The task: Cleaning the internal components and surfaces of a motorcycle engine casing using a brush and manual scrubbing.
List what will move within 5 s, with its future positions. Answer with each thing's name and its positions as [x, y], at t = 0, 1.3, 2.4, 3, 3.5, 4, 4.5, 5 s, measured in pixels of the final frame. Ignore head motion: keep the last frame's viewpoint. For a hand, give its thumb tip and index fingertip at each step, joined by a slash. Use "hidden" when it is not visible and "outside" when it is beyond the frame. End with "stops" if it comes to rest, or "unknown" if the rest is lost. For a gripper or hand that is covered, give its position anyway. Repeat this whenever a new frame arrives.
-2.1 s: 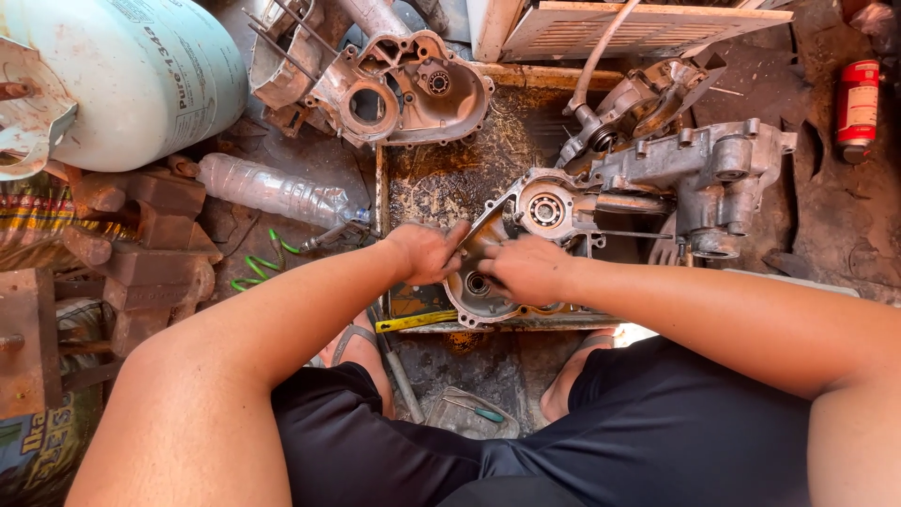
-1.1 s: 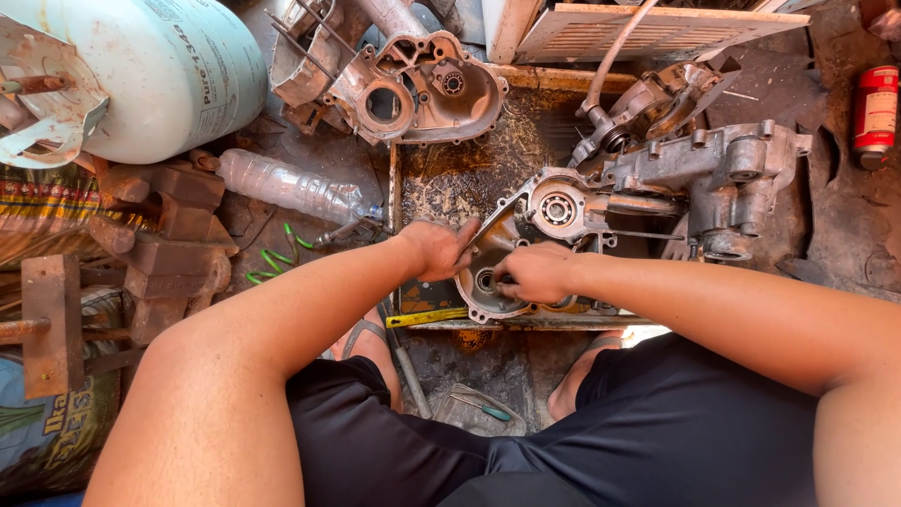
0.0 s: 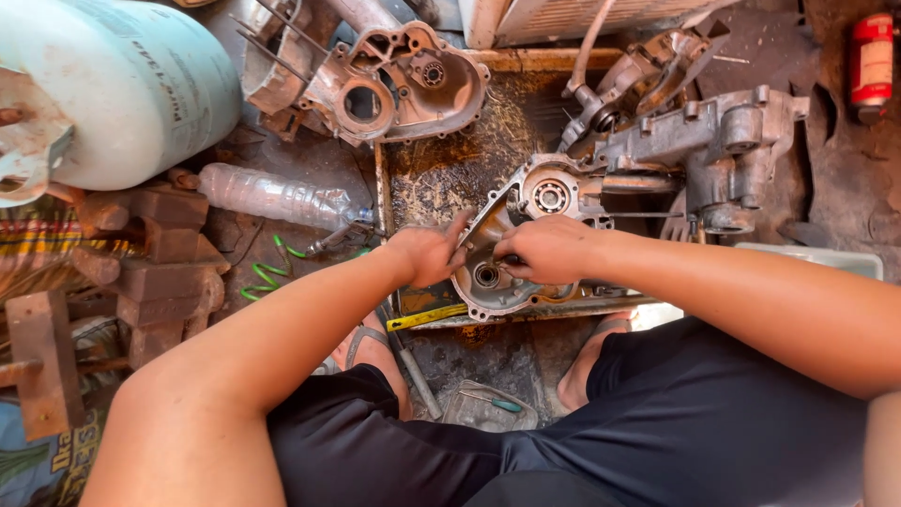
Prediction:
small paintbrush with dark handle: [508, 261] [504, 219] [520, 213] [523, 241] [516, 239] [526, 240] [530, 240] [543, 240]
long aluminium engine casing with bearing: [550, 213] [537, 185] stops
left hand: [462, 257]/[465, 215] [458, 226]/[445, 235] stops
right hand: [508, 269]/[503, 266] [500, 234]/[494, 221] [515, 219]/[511, 221] [518, 257]/[526, 254] [517, 264]/[522, 258] [524, 251]/[526, 253] [530, 259]/[533, 257] [536, 254]/[540, 254]

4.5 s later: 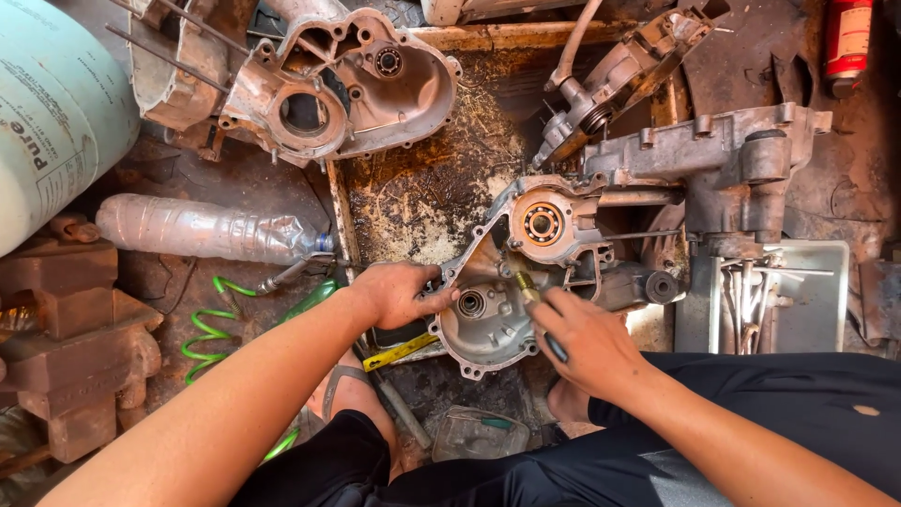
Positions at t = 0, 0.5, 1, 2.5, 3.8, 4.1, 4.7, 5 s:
small paintbrush with dark handle: [535, 306] [547, 300] [531, 294] [517, 304] [492, 317] [507, 313] [507, 325] [502, 319]
long aluminium engine casing with bearing: [541, 239] [539, 240] [536, 243] [541, 243] [543, 257] stops
left hand: [454, 297]/[432, 292] [452, 297]/[430, 290] [452, 298]/[430, 290] [455, 301]/[434, 293] [461, 315]/[436, 300] [460, 324]/[437, 303] stops
right hand: [537, 330]/[540, 324] [541, 318]/[544, 315] [527, 308]/[532, 300] [520, 325]/[511, 315] [487, 331]/[484, 320] [498, 325]/[493, 315] [498, 340]/[496, 329] [492, 326]/[484, 314]

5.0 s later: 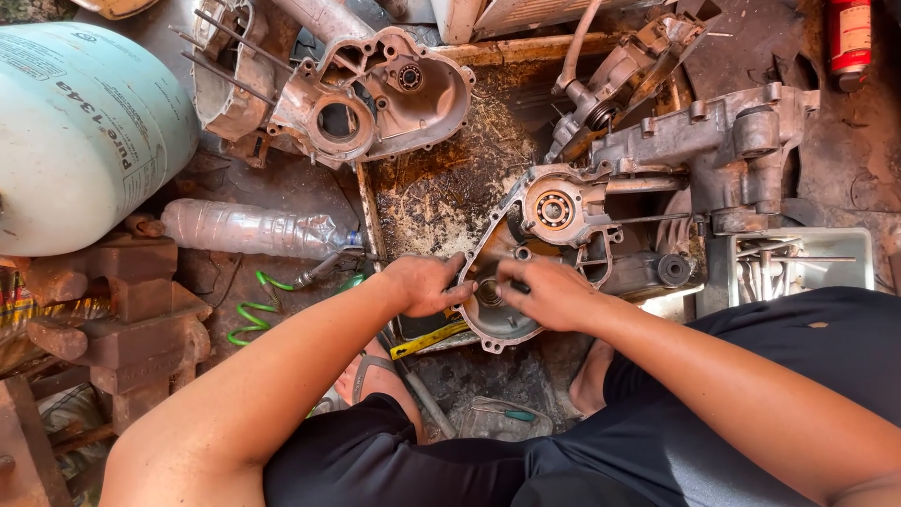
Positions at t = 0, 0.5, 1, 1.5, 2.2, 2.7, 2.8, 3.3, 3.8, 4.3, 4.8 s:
small paintbrush with dark handle: [512, 286] [529, 278] [531, 292] [519, 279] [518, 282] [517, 286] [519, 296] [514, 298] [532, 313] [525, 312] [516, 286]
left hand: [473, 294]/[460, 259] [475, 270]/[456, 271] [478, 263]/[457, 272] [478, 264]/[457, 273] [476, 266]/[457, 272] [475, 266]/[457, 272] [476, 265]/[458, 271] [476, 267]/[458, 276] [406, 323]/[402, 300] [307, 358]/[290, 349] [336, 288]/[318, 270]
right hand: [504, 291]/[496, 283] [513, 292]/[510, 298] [511, 303]/[510, 312] [522, 291]/[511, 283] [514, 291]/[507, 284] [515, 300]/[511, 292] [507, 306]/[504, 300] [509, 309]/[504, 298] [527, 329]/[520, 322] [517, 331]/[522, 329] [519, 300]/[531, 295]

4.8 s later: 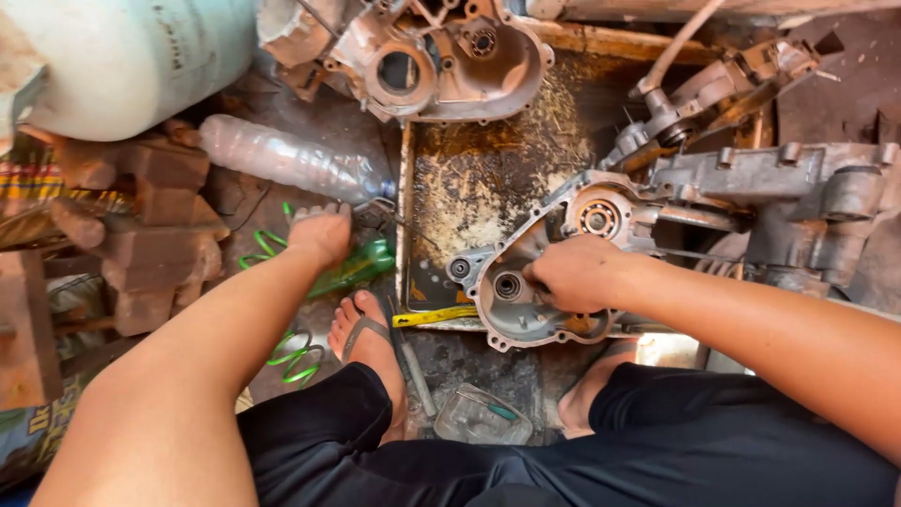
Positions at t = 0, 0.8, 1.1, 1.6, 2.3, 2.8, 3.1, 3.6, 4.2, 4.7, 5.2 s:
small paintbrush with dark handle: [539, 282] [591, 241] [602, 232] stops
air blow gun with green coiled hose: [359, 207] [392, 239] [440, 261] [522, 305] [495, 265] [494, 264] [494, 263] [487, 259] stops
left hand: [353, 235]/[340, 212] [375, 252]/[391, 220] [421, 277]/[436, 253] [504, 317]/[512, 297] [533, 283]/[524, 282] [538, 277]/[530, 279] [536, 276]/[529, 280] [528, 272]/[520, 274] [529, 268]/[521, 269] [524, 271]/[517, 273] [522, 273]/[516, 275]
right hand: [540, 296]/[553, 294] [584, 245]/[587, 242] [604, 223]/[591, 232] stops

